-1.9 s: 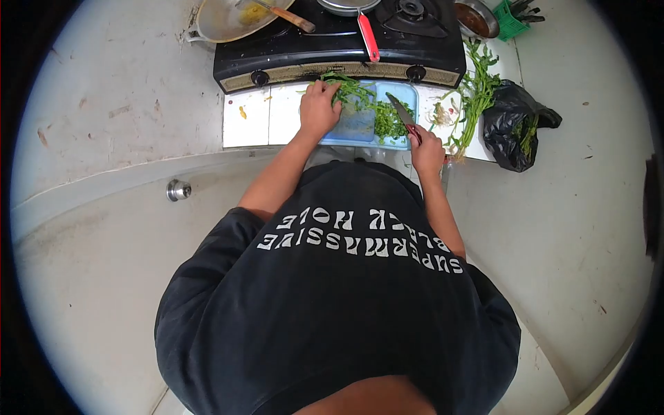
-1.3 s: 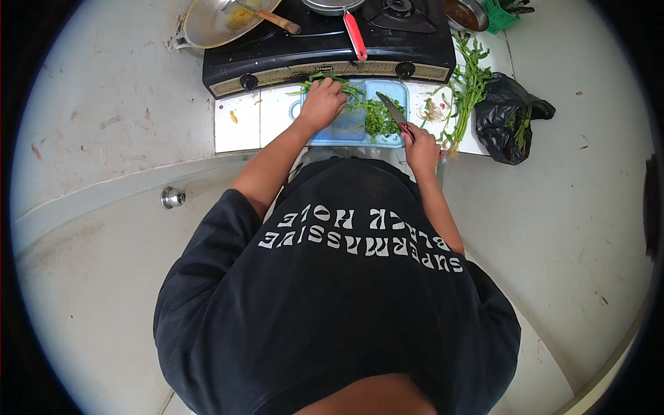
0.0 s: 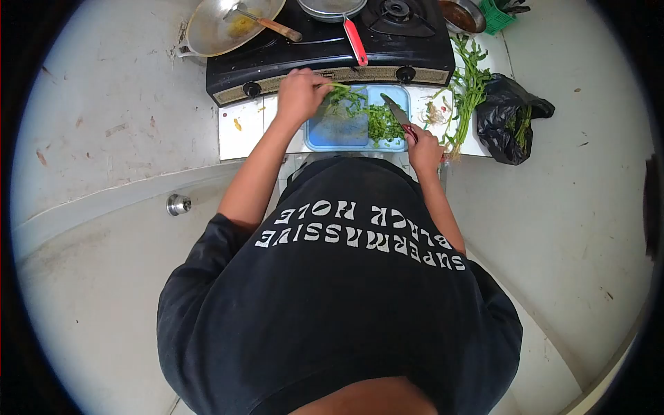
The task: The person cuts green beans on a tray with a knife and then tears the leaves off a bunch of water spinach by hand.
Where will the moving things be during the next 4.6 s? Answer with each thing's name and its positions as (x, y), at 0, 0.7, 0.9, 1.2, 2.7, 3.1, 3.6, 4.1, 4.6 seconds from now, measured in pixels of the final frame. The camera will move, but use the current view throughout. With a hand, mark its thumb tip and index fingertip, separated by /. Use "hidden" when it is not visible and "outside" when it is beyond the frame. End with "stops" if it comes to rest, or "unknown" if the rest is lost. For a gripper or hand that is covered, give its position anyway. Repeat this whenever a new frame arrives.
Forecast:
small bunch of leafy green stems: (340, 94) (334, 94) (334, 94) (334, 94) (337, 93) (320, 93) (315, 91) (325, 92) (318, 93)
left hand: (329, 89)/(328, 84) (330, 125)/(328, 114) (335, 119)/(336, 112) (334, 116)/(332, 115) (321, 101)/(319, 97) (284, 94)/(282, 91) (265, 111)/(264, 109) stops
right hand: (407, 137)/(412, 126) (403, 136)/(414, 122) (400, 135)/(412, 120) (401, 137)/(412, 122) (362, 119)/(363, 109) (344, 111)/(344, 104) (319, 99)/(322, 91) (328, 116)/(331, 109) (332, 90)/(338, 87)

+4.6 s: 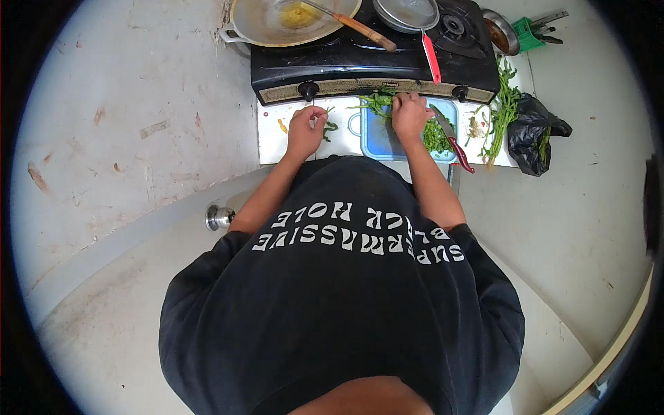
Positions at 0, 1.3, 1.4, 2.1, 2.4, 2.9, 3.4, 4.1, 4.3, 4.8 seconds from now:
small bunch of leafy green stems: (381, 102) (387, 108) (385, 109) (369, 111) (368, 110) (371, 108) (374, 105) (381, 111) stops
left hand: (325, 117)/(323, 114) (343, 112)/(344, 111) (351, 108)/(353, 107) (365, 105)/(368, 105) (364, 101)/(369, 103) (370, 101)/(372, 102) (373, 108)/(377, 112) (374, 114)/(377, 113) (373, 112)/(376, 109) (372, 109)/(375, 107)
right hand: (396, 101)/(401, 98) (410, 117)/(411, 116) (406, 114)/(408, 113) (376, 113)/(377, 111) (373, 113)/(373, 111) (375, 111)/(375, 109) (383, 105)/(382, 96) (388, 109)/(388, 105) (387, 111)/(384, 108) (385, 110)/(382, 105)

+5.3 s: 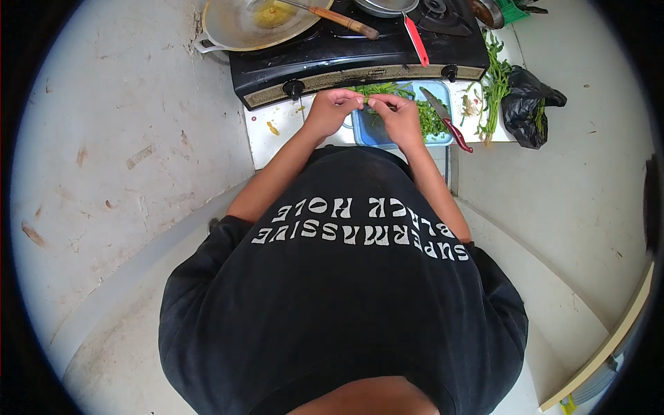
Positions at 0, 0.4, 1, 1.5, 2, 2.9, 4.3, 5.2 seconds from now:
small bunch of leafy green stems: (366, 101) (368, 102) (380, 100) (378, 98) (396, 102) (427, 88) (423, 100) (421, 97)
left hand: (360, 101)/(363, 100) (362, 107)/(363, 105) (346, 113)/(343, 111) (336, 118)/(334, 116) (373, 102)/(370, 95) (423, 93)/(419, 87) (425, 102)/(424, 102) (417, 106)/(415, 107)
right hand: (370, 102)/(370, 99) (373, 106)/(373, 106) (397, 116)/(399, 111) (383, 117)/(384, 115) (427, 105)/(417, 100) (442, 92)/(438, 87) (429, 92)/(424, 88) (451, 86)/(448, 83)

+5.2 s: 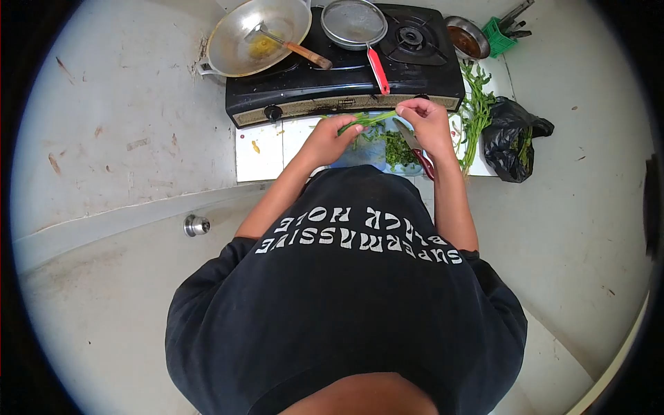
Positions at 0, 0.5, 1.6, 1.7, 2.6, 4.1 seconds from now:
small bunch of leafy green stems: (367, 120) (371, 128) (357, 127) (357, 127) (374, 124) (328, 119)
left hand: (362, 129)/(364, 131) (361, 133)/(356, 134) (349, 128)/(342, 140) (350, 128)/(344, 142) (373, 129)/(371, 122) (323, 114)/(326, 111)
right hand: (398, 108)/(397, 107) (378, 138)/(375, 117) (367, 136)/(366, 128) (368, 134)/(368, 126) (383, 124)/(381, 122) (330, 127)/(328, 124)

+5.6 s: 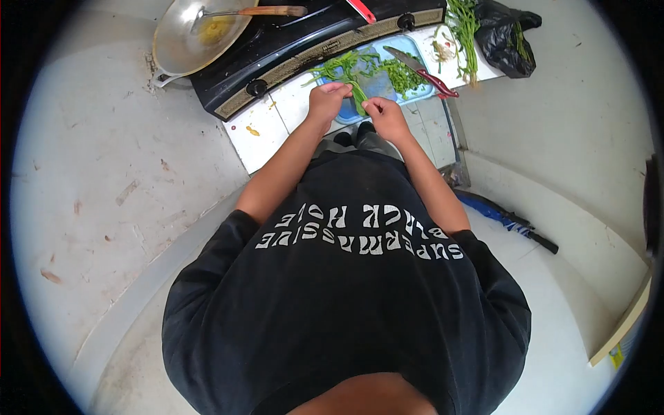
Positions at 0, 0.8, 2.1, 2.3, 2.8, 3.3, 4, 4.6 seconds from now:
red-handled kitchen knife: (420, 71) (420, 71) (420, 71) (420, 71) (420, 70) (420, 70) (392, 106) (388, 106)
small bunch of leafy green stems: (357, 98) (366, 97) (369, 92) (370, 88) (370, 89) (371, 86) stops
left hand: (351, 85)/(349, 88) (365, 87)/(360, 84) (373, 98)/(373, 90) stops
right hand: (363, 105)/(364, 109) (378, 100)/(382, 92) (413, 127)/(414, 118) (437, 115)/(439, 105) (428, 84)/(426, 73) (432, 85)/(430, 73) (398, 117)/(400, 118) (393, 114)/(395, 119)

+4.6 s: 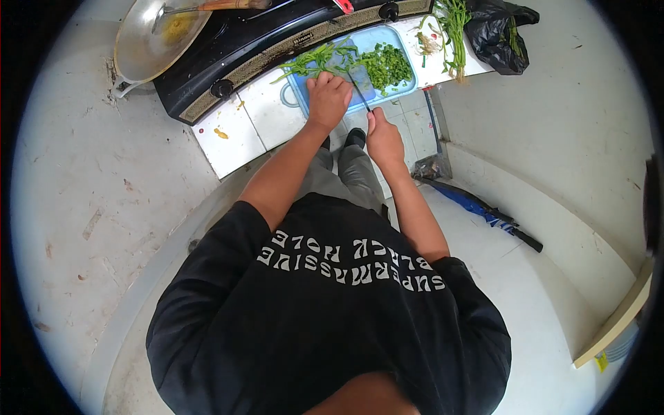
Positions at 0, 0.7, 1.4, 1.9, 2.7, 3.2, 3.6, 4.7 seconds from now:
red-handled kitchen knife: (365, 104) (367, 105) (367, 111) (363, 109) (359, 103) (357, 106) (357, 108) (355, 113)
right hand: (370, 114)/(373, 118) (373, 118)/(375, 121) (372, 124)/(375, 127) (368, 120)/(370, 123) (364, 112)/(366, 109) (362, 119)/(366, 122) (362, 117)/(364, 120) (361, 124)/(365, 128)

